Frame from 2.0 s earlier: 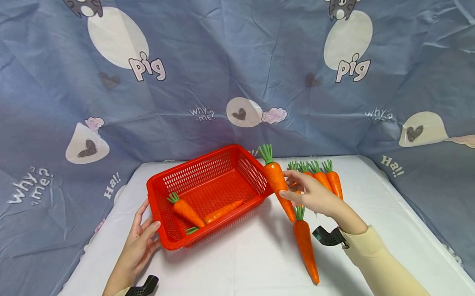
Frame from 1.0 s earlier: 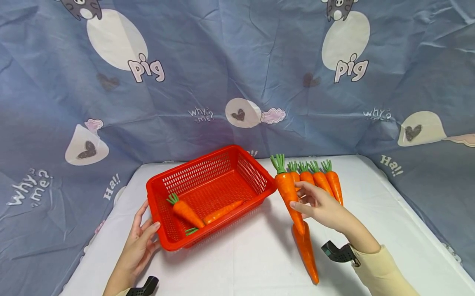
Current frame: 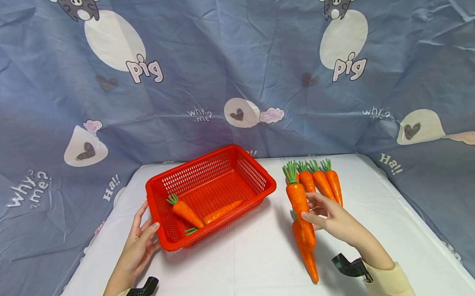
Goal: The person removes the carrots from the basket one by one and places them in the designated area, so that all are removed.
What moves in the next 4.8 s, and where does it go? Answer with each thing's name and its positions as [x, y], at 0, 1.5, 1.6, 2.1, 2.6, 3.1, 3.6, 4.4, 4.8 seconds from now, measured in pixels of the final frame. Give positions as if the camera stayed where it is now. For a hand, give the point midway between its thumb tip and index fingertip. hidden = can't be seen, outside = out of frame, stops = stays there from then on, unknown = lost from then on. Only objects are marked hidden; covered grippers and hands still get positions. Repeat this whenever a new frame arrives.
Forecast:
orange toy carrot with green top: [300, 206] [323, 223] [323, 224] [326, 232] [331, 239] [333, 246] [332, 247] [326, 242] [325, 241]
right hand: [297, 206] [322, 220] [322, 222] [324, 229] [328, 237] [329, 243] [328, 243] [323, 239] [322, 239]

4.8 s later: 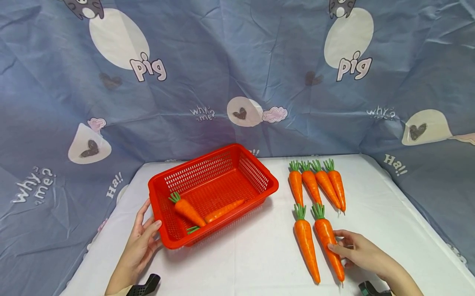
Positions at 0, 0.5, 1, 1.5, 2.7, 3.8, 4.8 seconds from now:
right hand: [324, 239] [326, 238] [325, 238] [327, 237] [327, 237] [334, 223] [296, 194]

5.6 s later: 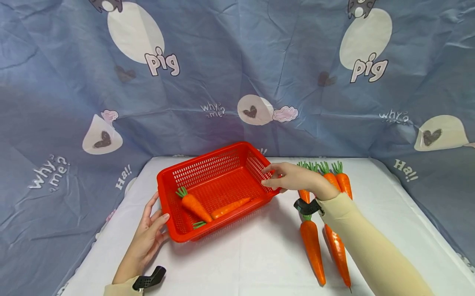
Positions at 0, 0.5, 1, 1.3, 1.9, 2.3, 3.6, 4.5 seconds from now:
orange toy carrot with green top: [194, 206] [194, 206] [194, 206] [194, 206] [194, 206] [194, 206] [195, 206] [207, 196]
right hand: [257, 179] [232, 180] [212, 183] [205, 183] [197, 187] [194, 192] [188, 202] [199, 192]

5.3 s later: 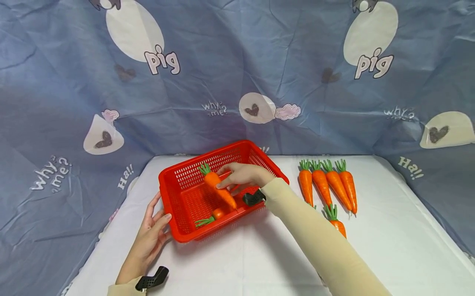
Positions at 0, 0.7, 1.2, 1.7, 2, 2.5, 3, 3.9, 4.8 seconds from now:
orange toy carrot with green top: [219, 187] [228, 182] [237, 184] [246, 186] [254, 184] [268, 186] [281, 187] [307, 193] [330, 209]
right hand: [212, 182] [221, 178] [230, 179] [240, 180] [248, 178] [262, 179] [276, 181] [303, 186] [327, 199]

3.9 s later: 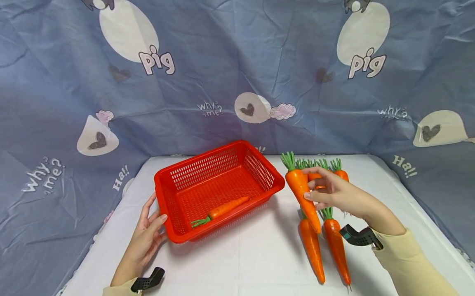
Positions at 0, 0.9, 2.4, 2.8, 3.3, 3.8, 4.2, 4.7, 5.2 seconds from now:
orange toy carrot with green top: [302, 192] [325, 208] [349, 228] [355, 234] [360, 237] [362, 240] [360, 243] [358, 247] [355, 247]
right hand: [298, 185] [322, 198] [345, 218] [351, 223] [358, 227] [360, 232] [357, 233] [356, 237] [351, 236]

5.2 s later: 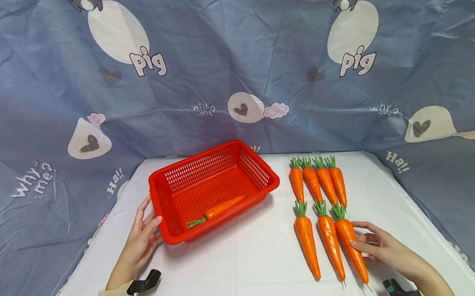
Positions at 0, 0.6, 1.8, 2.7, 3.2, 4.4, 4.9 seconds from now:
orange toy carrot with green top: [350, 243] [347, 243] [345, 242] [334, 235] stops
right hand: [346, 232] [345, 233] [346, 233] [336, 199] [283, 183] [209, 199] [204, 202]

